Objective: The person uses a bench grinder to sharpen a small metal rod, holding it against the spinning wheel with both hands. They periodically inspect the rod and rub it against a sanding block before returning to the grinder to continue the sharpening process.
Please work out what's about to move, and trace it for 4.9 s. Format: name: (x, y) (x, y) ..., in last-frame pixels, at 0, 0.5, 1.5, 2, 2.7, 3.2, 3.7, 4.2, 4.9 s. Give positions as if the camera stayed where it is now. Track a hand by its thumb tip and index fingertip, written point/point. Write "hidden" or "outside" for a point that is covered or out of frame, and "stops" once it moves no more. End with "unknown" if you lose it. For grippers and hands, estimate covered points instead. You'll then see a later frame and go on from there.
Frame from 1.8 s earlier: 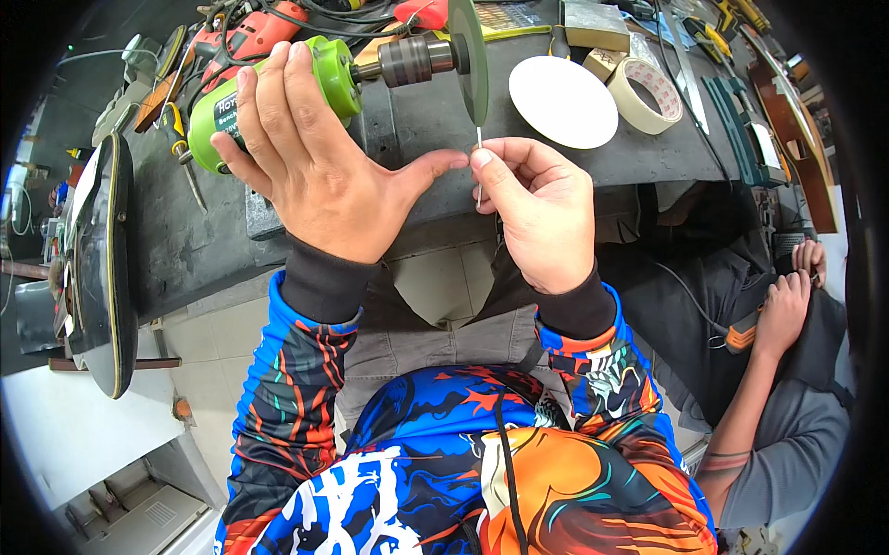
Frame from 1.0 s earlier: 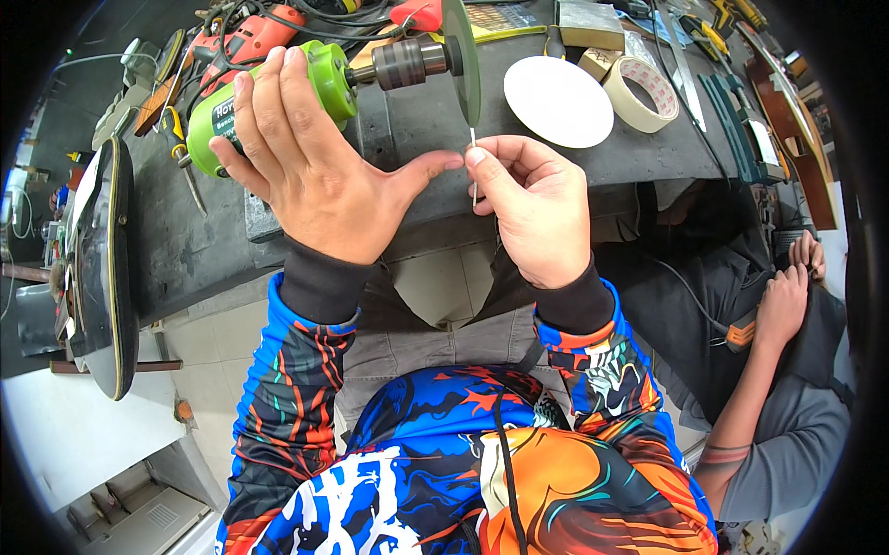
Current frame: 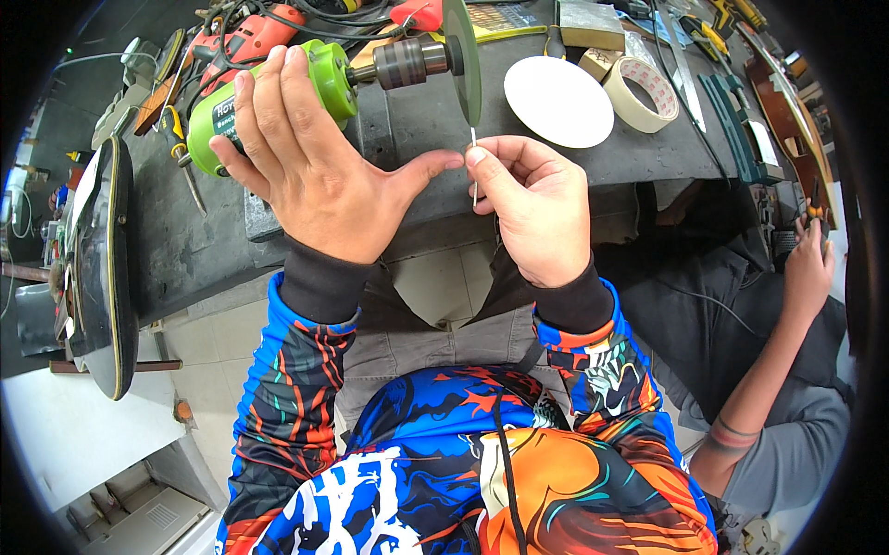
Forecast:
thin metal rod: (475, 168) (474, 166) (473, 167) (474, 167) (480, 168) (513, 192) (512, 189) (480, 172) (474, 169)
right hand: (473, 151)/(466, 154) (473, 150)/(465, 153) (471, 148)/(464, 152) (472, 148)/(465, 153) (478, 153)/(470, 155) (526, 179)/(498, 173) (519, 176)/(497, 171) (477, 156)/(472, 154) (474, 154)/(465, 153)

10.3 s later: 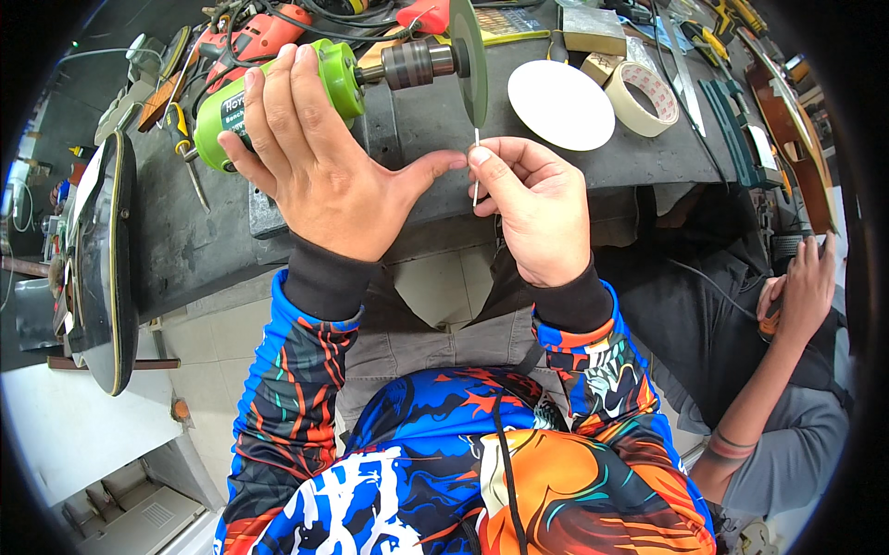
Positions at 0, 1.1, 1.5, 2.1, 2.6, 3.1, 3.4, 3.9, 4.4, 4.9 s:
thin metal rod: (476, 169) (477, 168) (477, 168) (477, 168) (515, 217) (519, 240) (522, 251) (522, 253) (517, 237) (488, 176)

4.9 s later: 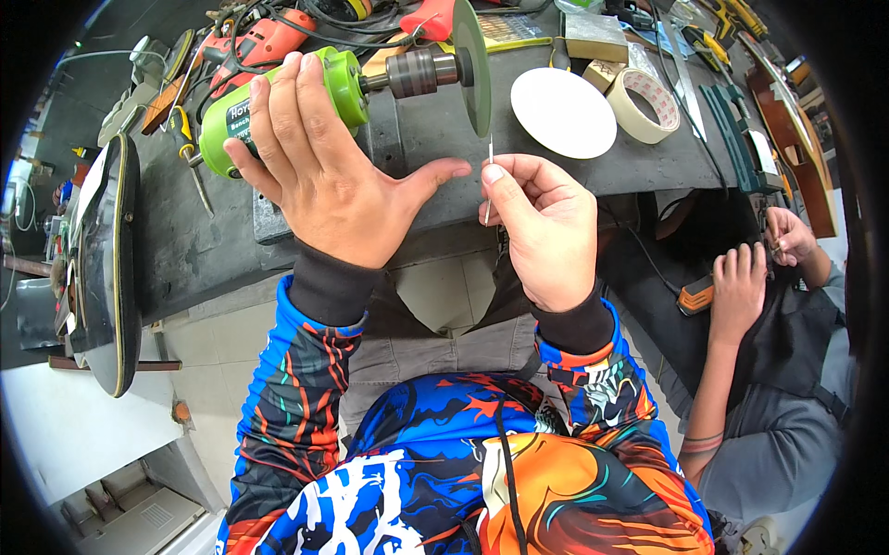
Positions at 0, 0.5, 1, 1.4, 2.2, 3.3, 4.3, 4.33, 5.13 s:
thin metal rod: (490, 183) (481, 179) (480, 179) (482, 178) (561, 309) (544, 320) (586, 125) (587, 125) (511, 337)
right hand: (489, 170)/(483, 167) (481, 164)/(475, 162) (480, 163)/(473, 164) (481, 163)/(474, 164) (578, 295)/(546, 288) (558, 309)/(525, 298) (590, 122)/(594, 119) (592, 120)/(595, 117) (522, 333)/(501, 319)

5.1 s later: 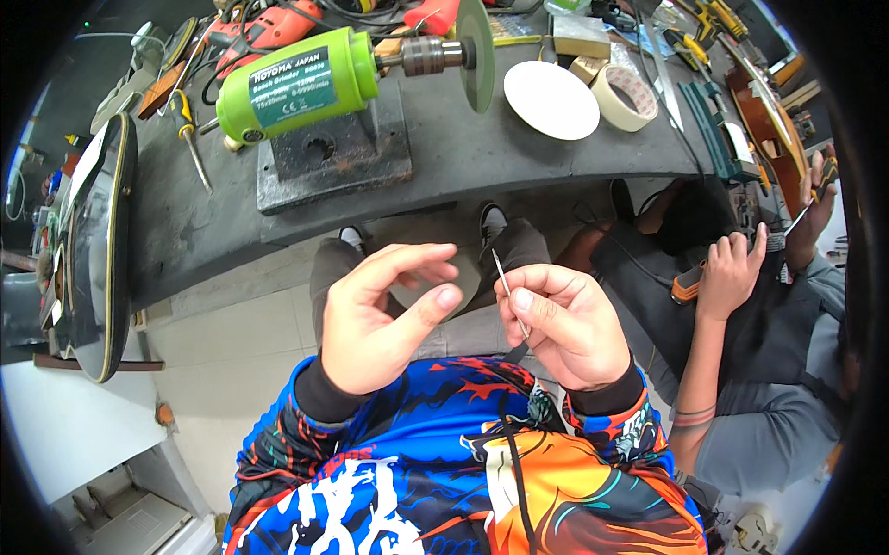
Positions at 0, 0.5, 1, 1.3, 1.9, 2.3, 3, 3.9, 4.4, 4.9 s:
thin metal rod: (511, 300) (506, 345) (497, 347) (496, 352) (504, 223) (485, 164) (479, 158) stops
left hand: (455, 300)/(449, 251) (481, 309)/(490, 294) (444, 300)/(457, 288) (471, 342)/(473, 326) (463, 283)/(459, 244) (465, 216)/(455, 166) (470, 199)/(466, 161) stops
right hand: (522, 294)/(501, 283) (503, 332)/(483, 321) (498, 344)/(479, 336) (502, 349)/(480, 342) (503, 224)/(498, 218) (485, 158)/(481, 155) (481, 149)/(473, 147) stops

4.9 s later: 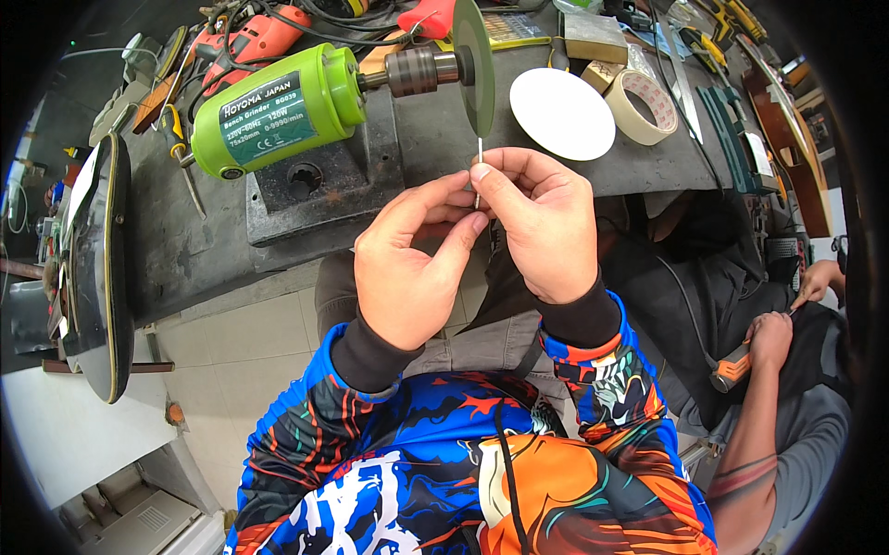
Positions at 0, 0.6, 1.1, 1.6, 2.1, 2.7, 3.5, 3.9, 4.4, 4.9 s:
thin metal rod: (479, 176) (480, 176) (511, 246) (517, 281) (521, 290) (516, 291) (507, 257) (495, 187) (483, 177) (480, 176)
left hand: (475, 221)/(463, 178) (477, 221)/(465, 178) (491, 291)/(474, 224) (510, 322)/(496, 268) (509, 336)/(497, 271) (506, 332)/(497, 273) (495, 312)/(483, 253) (396, 231)/(379, 197) (390, 227)/(377, 196) (388, 227)/(374, 194)
right hand: (485, 167)/(472, 165) (483, 166)/(473, 165) (516, 246)/(496, 237) unknown

